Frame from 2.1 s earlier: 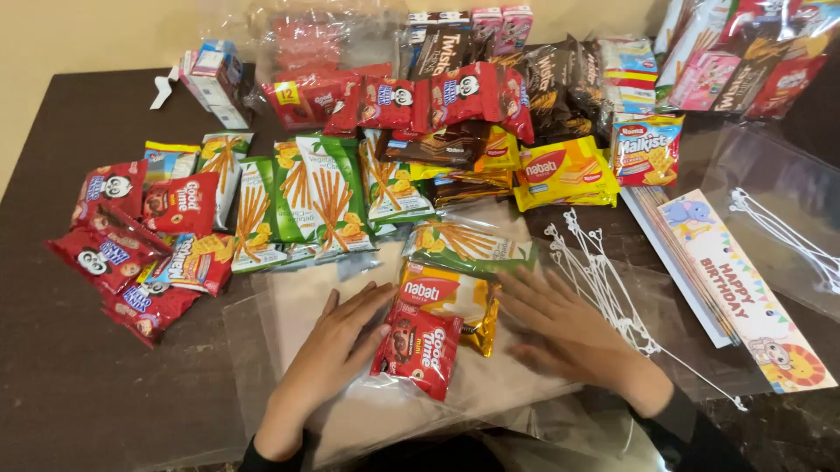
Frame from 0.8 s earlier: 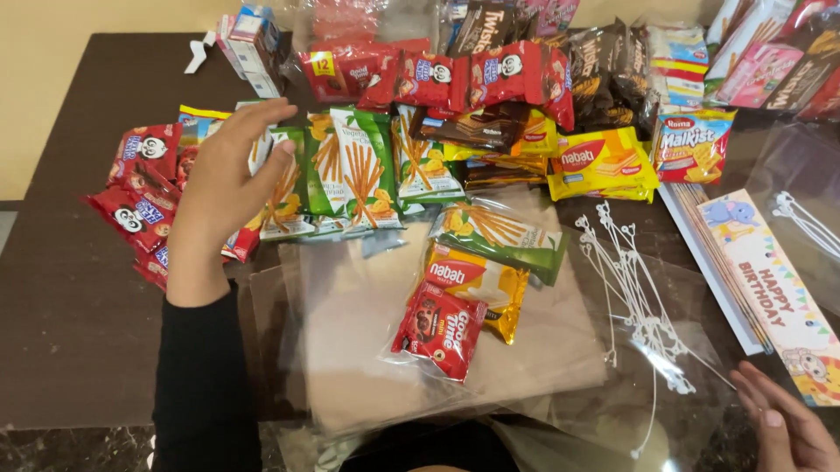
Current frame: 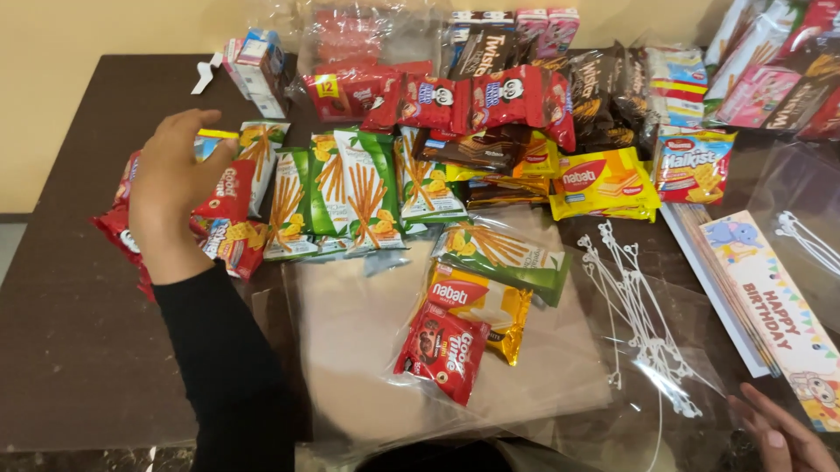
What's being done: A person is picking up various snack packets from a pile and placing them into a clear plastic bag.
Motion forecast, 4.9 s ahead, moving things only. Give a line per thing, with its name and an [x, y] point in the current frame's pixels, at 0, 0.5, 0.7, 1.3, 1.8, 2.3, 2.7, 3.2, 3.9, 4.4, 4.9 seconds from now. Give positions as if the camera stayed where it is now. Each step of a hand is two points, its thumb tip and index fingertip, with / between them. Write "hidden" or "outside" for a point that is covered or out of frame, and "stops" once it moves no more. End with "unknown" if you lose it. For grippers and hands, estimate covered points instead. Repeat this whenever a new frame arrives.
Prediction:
red Good Time cookie packet: [228, 190] [240, 174] [264, 143] [569, 285] [580, 298] [579, 292] [567, 300] [507, 284] [345, 164] [313, 163] [288, 179]
left hand: [227, 142]/[218, 117] [246, 198]/[241, 154] [251, 156]/[268, 124] [566, 283]/[587, 221] [566, 282]/[548, 276] [562, 321]/[567, 253] [555, 322]/[564, 263] [480, 289]/[510, 251] [330, 155]/[343, 133] [284, 150]/[305, 132] [262, 153]/[267, 146]
right hand: [763, 417]/[750, 388] [754, 410]/[743, 379] [765, 416]/[753, 383] [510, 331]/[589, 286] [567, 330]/[560, 299] [593, 322]/[595, 298] [603, 323]/[607, 306] [565, 326]/[569, 288] [594, 149]/[597, 127] [561, 93]/[580, 77] [566, 103]/[599, 78]

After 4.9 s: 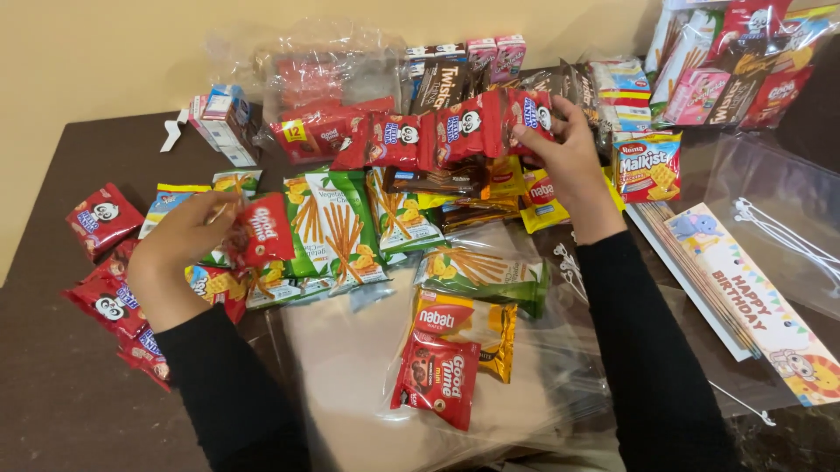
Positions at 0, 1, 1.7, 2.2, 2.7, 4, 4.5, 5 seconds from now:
strip of red Hello Panda packets: [440, 135] [494, 163] [497, 178] [504, 205] [504, 204] [505, 199] [508, 197] [510, 193]
left hand: [233, 206]/[238, 198] [483, 139]/[476, 143] [508, 148]/[501, 161] [524, 175]/[500, 186] [520, 164]/[491, 185] [527, 155]/[500, 177] [525, 154]/[502, 170] [528, 139]/[504, 166]
right hand: [519, 126]/[548, 99] [543, 163]/[543, 66] [563, 151]/[539, 137] [530, 185]/[529, 185] [527, 174]/[529, 179] [530, 173]/[529, 171] [530, 167]/[530, 168] [532, 160]/[532, 165]

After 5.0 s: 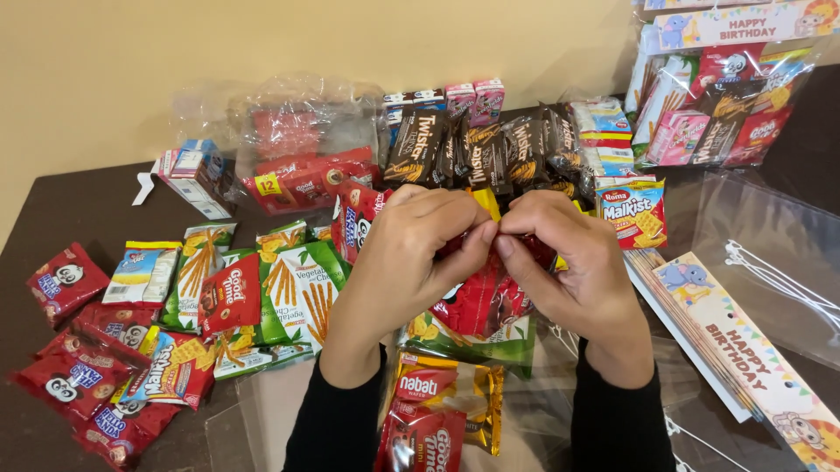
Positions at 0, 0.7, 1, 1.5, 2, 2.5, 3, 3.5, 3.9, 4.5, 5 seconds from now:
right hand: [502, 237]/[503, 241] [506, 235]/[503, 237] [506, 232]/[505, 238] [505, 243]/[502, 236] [501, 244]/[502, 254] [510, 242]/[508, 246] [503, 241]/[503, 236] [505, 239]/[505, 239] [506, 238]/[508, 243] [506, 242]/[506, 247] [514, 239]/[517, 253]

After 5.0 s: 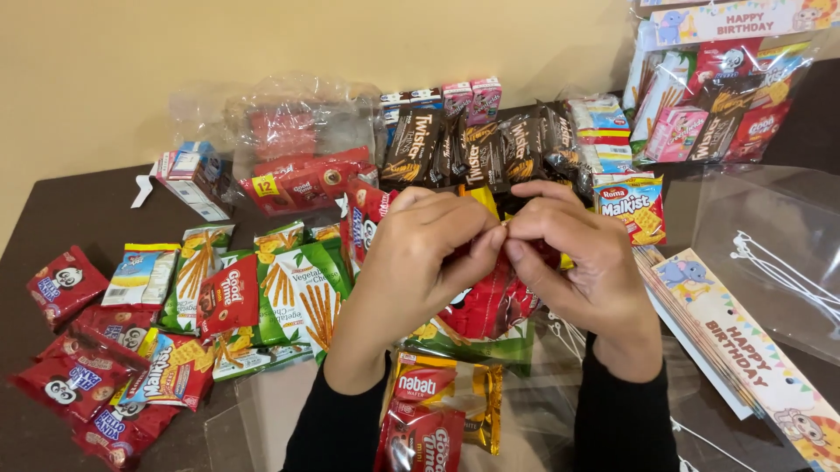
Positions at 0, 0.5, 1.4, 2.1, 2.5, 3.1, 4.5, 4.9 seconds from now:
left hand: [499, 230]/[474, 256] [501, 235]/[479, 257] [493, 228]/[481, 248] [500, 236]/[483, 250] [494, 235]/[475, 248] [496, 239]/[478, 251] [493, 253]/[477, 257] [499, 246]/[485, 252]
right hand: [509, 239]/[512, 252] [512, 245]/[511, 250] [505, 247]/[505, 253] [503, 253]/[510, 256] [497, 251]/[504, 257] [501, 255]/[507, 245] [501, 265]/[508, 260] [505, 255]/[513, 263]

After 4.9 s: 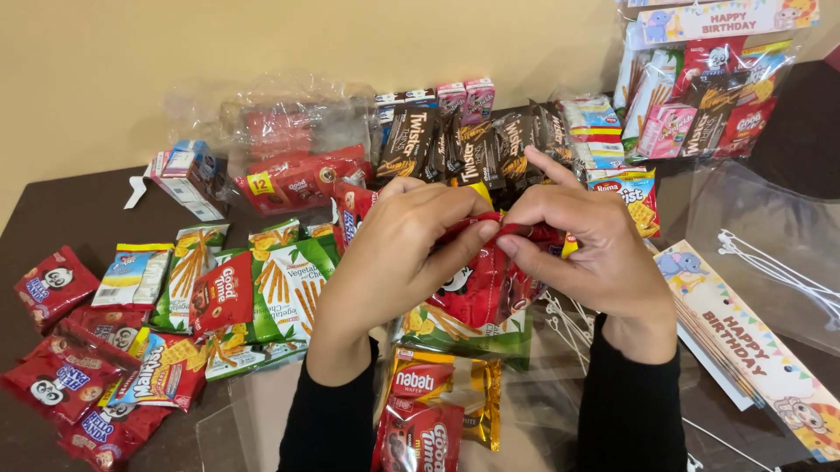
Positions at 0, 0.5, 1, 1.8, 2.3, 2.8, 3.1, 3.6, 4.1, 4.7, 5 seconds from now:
left hand: [494, 226]/[480, 234] [485, 231]/[477, 238] [489, 223]/[467, 244] [494, 233]/[478, 239] [495, 249]/[480, 237] [481, 269]/[481, 228] [489, 264]/[464, 266] [483, 249]/[444, 270] [487, 272]/[483, 242] [487, 267]/[459, 275] [495, 260]/[462, 273]
right hand: [500, 236]/[508, 244] [501, 240]/[503, 240] [496, 235]/[501, 238] [498, 230]/[503, 240] [502, 257]/[501, 225] [492, 263]/[502, 258] [491, 267]/[501, 259] [488, 255]/[496, 264] [490, 274]/[497, 243] [494, 280]/[500, 251] [492, 266]/[507, 260]

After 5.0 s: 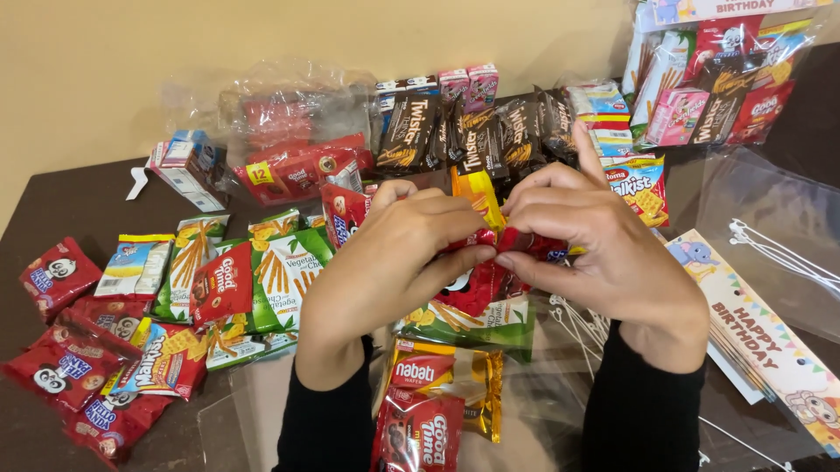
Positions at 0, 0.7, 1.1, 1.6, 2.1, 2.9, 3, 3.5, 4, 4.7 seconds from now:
strip of red Hello Panda packets: [475, 269] [467, 273] [485, 240] [538, 181] [513, 200] [505, 272] [504, 275] [492, 281] [479, 283] [488, 278]
left hand: [496, 251]/[463, 265] [491, 255]/[459, 261] [489, 238]/[487, 163] [490, 246]/[478, 218] [458, 190]/[467, 184] [487, 274]/[467, 279] [489, 271]/[459, 278] [495, 248]/[472, 268] [482, 230]/[464, 261] [494, 243]/[473, 265]
right hand: [494, 258]/[509, 252] [494, 263]/[508, 266] [512, 240]/[516, 230] [597, 150]/[608, 152] [581, 248]/[557, 217] [536, 267]/[522, 250] [528, 260]/[524, 261] [511, 253]/[518, 259] [495, 238]/[500, 248] [496, 270]/[503, 265]

